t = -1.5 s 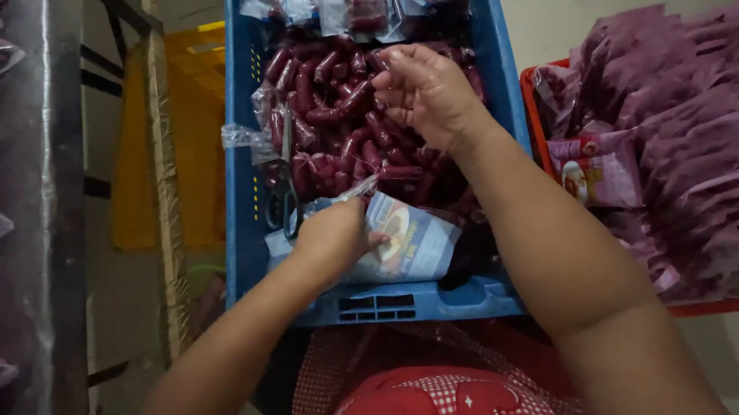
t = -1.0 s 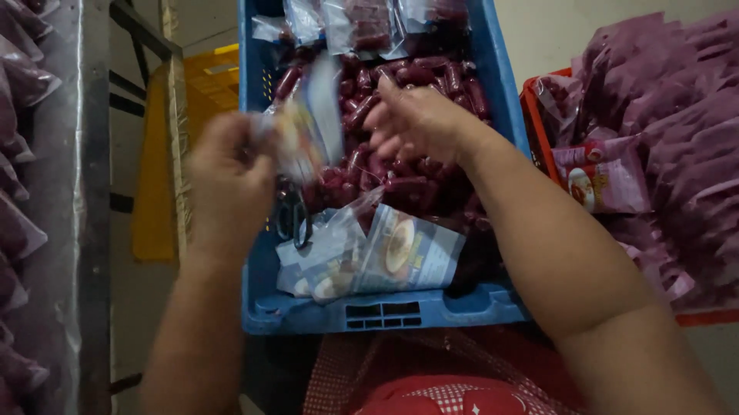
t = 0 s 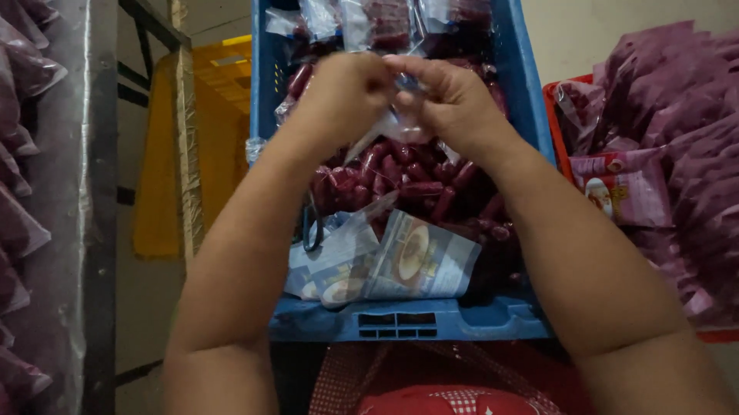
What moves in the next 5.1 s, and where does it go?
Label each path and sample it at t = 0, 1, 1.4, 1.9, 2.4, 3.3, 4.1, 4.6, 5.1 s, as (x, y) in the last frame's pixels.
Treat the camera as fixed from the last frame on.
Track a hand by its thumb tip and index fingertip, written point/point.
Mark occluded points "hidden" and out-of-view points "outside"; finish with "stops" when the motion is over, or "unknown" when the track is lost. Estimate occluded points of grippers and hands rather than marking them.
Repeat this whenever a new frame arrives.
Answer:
blue printed plastic pouch: (395, 113) (426, 115) (422, 121) (410, 136) (399, 134) (370, 119) (418, 65) (388, 88) (371, 102)
dark red sausage: hidden hidden hidden hidden hidden hidden hidden (288, 117) (342, 119)
left hand: (385, 92)/(396, 93) (304, 141)/(295, 135) (321, 152)/(312, 134) (397, 138)/(384, 118) (388, 135)/(383, 142) (359, 141)/(345, 144) (328, 197)/(314, 188) (308, 129)/(304, 107) (339, 125)/(319, 109)
right hand: (397, 101)/(385, 61) (414, 83)/(416, 69) (413, 83)/(412, 76) (408, 103)/(398, 84) (391, 110)/(380, 103) (372, 133)/(365, 124) (428, 74)/(417, 62) (415, 87)/(397, 70) (397, 88)/(380, 84)

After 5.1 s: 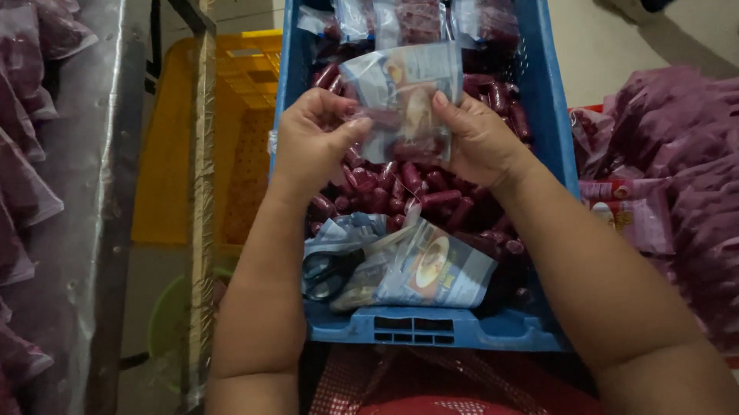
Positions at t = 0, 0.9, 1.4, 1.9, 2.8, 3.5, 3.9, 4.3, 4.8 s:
blue printed plastic pouch: (406, 104) (452, 79) (469, 68) (464, 67) (427, 100) (467, 71) (468, 73) (460, 70) (465, 68)
dark red sausage: hidden hidden hidden (331, 68) (411, 93) hidden hidden hidden hidden
left hand: (373, 123)/(353, 105) (323, 112)/(323, 114) (330, 94)/(323, 97) (340, 89)/(329, 72) (415, 99)/(391, 86) (420, 64)/(421, 20) (401, 54)/(418, 27) (352, 92)/(345, 100) (375, 101)/(363, 84)
right hand: (434, 93)/(416, 88) (511, 49)/(454, 53) (510, 50)/(473, 53) (513, 46)/(469, 45) (449, 81)/(428, 89) (501, 60)/(474, 54) (493, 63)/(473, 60) (519, 49)/(466, 54) (532, 44)/(476, 50)

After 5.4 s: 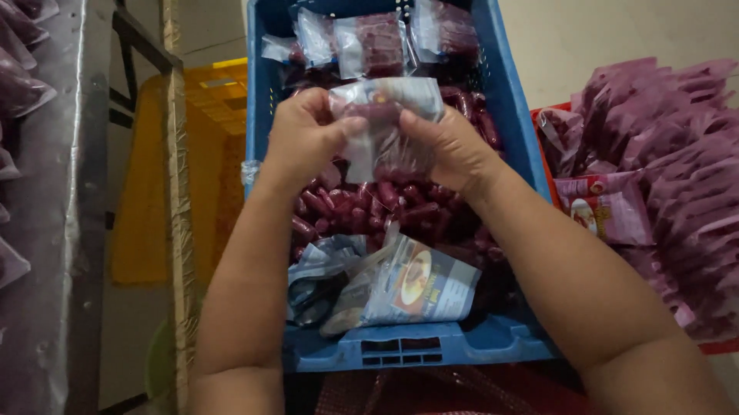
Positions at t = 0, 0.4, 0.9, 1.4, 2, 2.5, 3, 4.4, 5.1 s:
blue printed plastic pouch: (389, 127) (402, 128) (426, 105) (443, 84) (465, 75) (466, 70) (429, 91) (403, 132) (395, 130)
dark red sausage: hidden hidden hidden hidden hidden hidden (329, 80) (373, 117) hidden
clear plastic sausage casing scraps: hidden hidden (377, 115) (357, 158) hidden hidden (332, 129) hidden (342, 146)
left hand: (361, 122)/(349, 113) (376, 120)/(364, 130) (390, 96)/(365, 84) (384, 144)/(365, 121) (385, 170)/(384, 168) (378, 114)/(402, 93) (340, 80)/(337, 63) (386, 120)/(373, 122) (352, 124)/(333, 119)
right hand: (399, 111)/(392, 101) (414, 107)/(395, 108) (455, 77)/(431, 80) (489, 57)/(452, 52) (542, 42)/(480, 39) (546, 42)/(476, 38) (515, 51)/(422, 65) (402, 109)/(400, 107) (410, 96)/(397, 99)

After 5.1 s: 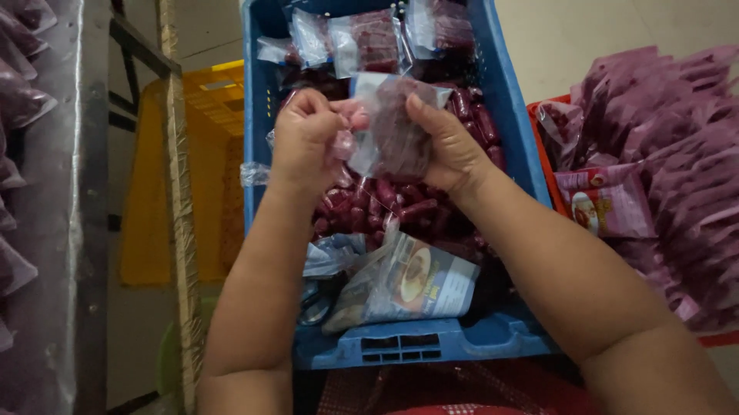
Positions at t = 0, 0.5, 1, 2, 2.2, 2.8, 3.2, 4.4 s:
blue printed plastic pouch: (395, 127) (417, 101) (403, 111) (381, 145) (346, 132) (382, 53) (392, 30) hidden
clear plastic sausage casing scraps: (342, 144) (240, 197) (265, 208) hidden hidden hidden hidden hidden
left hand: (352, 122)/(333, 118) (231, 170)/(230, 169) (229, 197)/(242, 193) (378, 97)/(366, 106) (345, 87)/(342, 92) (310, 40)/(303, 52) outside (328, 260)/(324, 239)
right hand: (410, 92)/(396, 96) (465, 63)/(444, 60) (429, 101)/(422, 95) (418, 95)/(372, 105) (476, 61)/(404, 83) (510, 62)/(477, 64) (500, 61)/(475, 62) (421, 88)/(411, 85)

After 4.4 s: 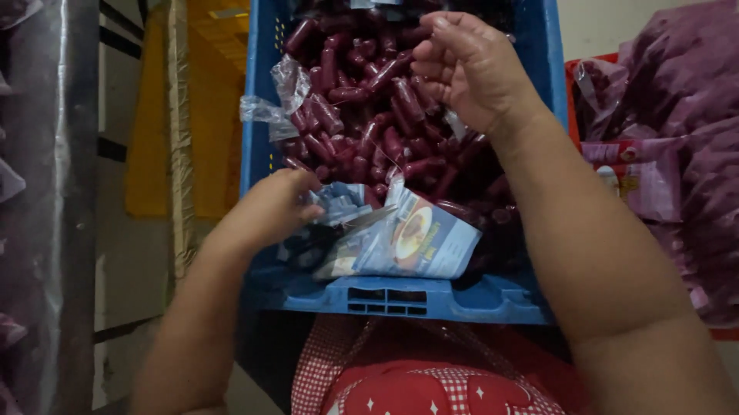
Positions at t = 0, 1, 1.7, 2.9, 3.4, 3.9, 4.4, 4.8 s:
blue printed plastic pouch: (337, 203) (333, 204) hidden (418, 148) (427, 70) (443, 45) (501, 17) (478, 50)
dark red sausage: hidden hidden hidden hidden hidden hidden (447, 43) (423, 35)
left hand: (320, 214)/(318, 193) (303, 202)/(321, 187) (329, 118)/(336, 103) (402, 149)/(408, 118) (400, 106)/(396, 78) (450, 42)/(423, 50) (423, 81)/(462, 52) (406, 56)/(407, 31)
right hand: (436, 28)/(426, 24) (440, 22)/(436, 20) (424, 80)/(418, 71) (411, 97)/(400, 88) (464, 56)/(457, 44) (448, 7)/(454, 43) outside (500, 4)/outside

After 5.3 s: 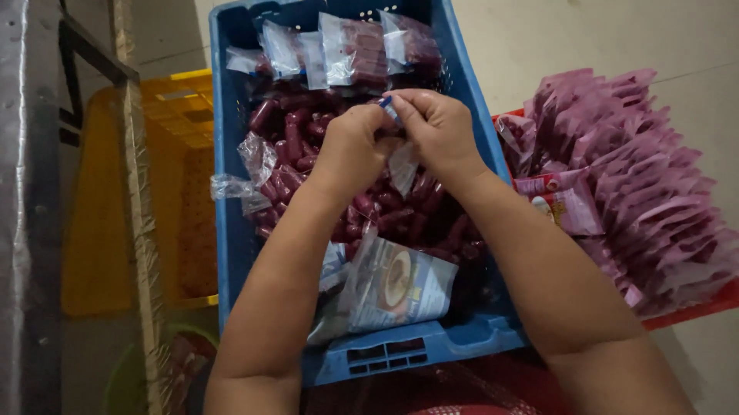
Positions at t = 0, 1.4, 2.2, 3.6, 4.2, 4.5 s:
blue printed plastic pouch: (400, 144) (379, 113) (381, 112) (383, 109) (373, 125) (374, 131)
left hand: (395, 138)/(394, 129) (394, 152)/(391, 126) (385, 143)/(373, 119) (377, 124)/(364, 129) (348, 143)/(336, 146) (368, 145)/(353, 149)
right hand: (398, 97)/(386, 94) (392, 113)/(396, 114) (400, 118)/(401, 111) (402, 114)/(401, 105) (388, 130)/(387, 115) (382, 142)/(382, 129)

